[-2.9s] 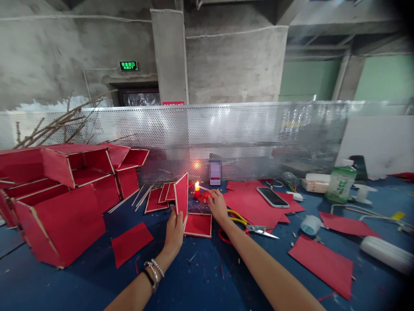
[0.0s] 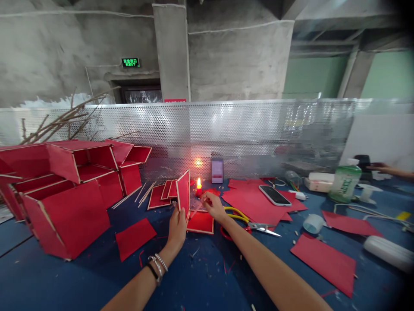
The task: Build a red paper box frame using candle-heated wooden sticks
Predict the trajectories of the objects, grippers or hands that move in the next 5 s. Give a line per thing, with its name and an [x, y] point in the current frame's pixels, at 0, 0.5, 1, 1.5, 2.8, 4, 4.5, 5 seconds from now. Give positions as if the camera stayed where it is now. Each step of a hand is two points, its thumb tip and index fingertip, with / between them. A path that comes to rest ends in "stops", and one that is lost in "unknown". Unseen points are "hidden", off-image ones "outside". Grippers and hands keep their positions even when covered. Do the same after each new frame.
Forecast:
thin translucent glue stick: [197, 208] [194, 212] [194, 211] [195, 209] [195, 209] [211, 194] [208, 189] [206, 191]
right hand: [202, 200]/[201, 202] [199, 204]/[198, 205] [199, 205]/[198, 200] [194, 207]/[195, 205] [198, 206]/[195, 207] [212, 190]/[210, 188] [212, 194]/[209, 193] [216, 194]/[208, 189]

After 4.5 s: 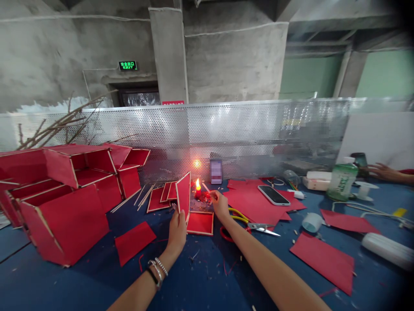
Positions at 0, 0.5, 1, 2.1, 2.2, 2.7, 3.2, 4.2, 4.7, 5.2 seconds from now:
right hand: [212, 196]/[208, 194] [215, 196]/[207, 190] [213, 191]/[209, 190] [213, 194]/[208, 190] [213, 194]/[208, 190] [213, 194]/[208, 191] [213, 195]/[207, 190] [212, 197]/[207, 190] [212, 197]/[207, 189] [216, 188]/[214, 190]

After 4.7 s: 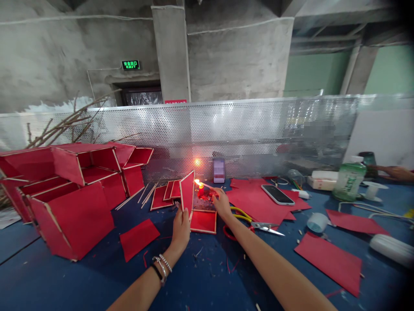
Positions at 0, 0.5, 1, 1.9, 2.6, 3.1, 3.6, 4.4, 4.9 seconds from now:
thin translucent glue stick: [210, 188] [212, 190] [200, 206] stops
right hand: [215, 195]/[210, 187] [219, 187]/[217, 188] [205, 194]/[206, 199] [198, 203]/[199, 205] [201, 203]/[200, 204] stops

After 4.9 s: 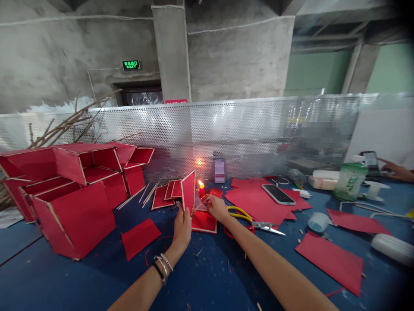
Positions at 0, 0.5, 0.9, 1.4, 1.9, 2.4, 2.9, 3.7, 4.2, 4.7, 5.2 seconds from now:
thin translucent glue stick: [199, 206] [201, 205] [200, 205] [201, 205] [203, 202] [201, 204] [201, 204] [213, 185] [214, 186] [210, 186] [208, 189]
right hand: [204, 202]/[202, 202] [207, 200]/[204, 199] [205, 200]/[201, 201] [203, 200]/[201, 203] [208, 193]/[207, 197] [204, 197]/[204, 200] [206, 198]/[206, 201] [219, 188]/[216, 187] [217, 189]/[214, 184] [213, 192]/[210, 191] [213, 194]/[209, 193]

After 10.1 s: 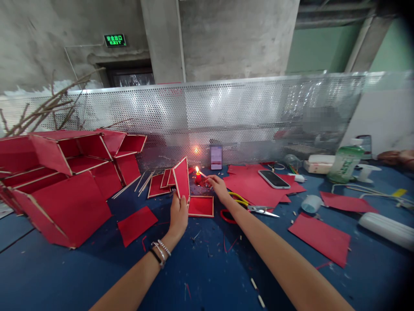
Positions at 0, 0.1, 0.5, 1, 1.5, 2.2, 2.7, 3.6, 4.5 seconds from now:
thin translucent glue stick: [204, 175] [207, 174] [203, 179] [209, 180] [197, 195] [192, 197] [193, 199] [193, 198] hidden
right hand: [209, 179]/[207, 179] [210, 177]/[211, 177] [211, 175]/[210, 177] [215, 172]/[215, 179] [200, 184]/[203, 190] [190, 191]/[193, 197] [187, 200]/[191, 204] [189, 198]/[191, 201] unknown

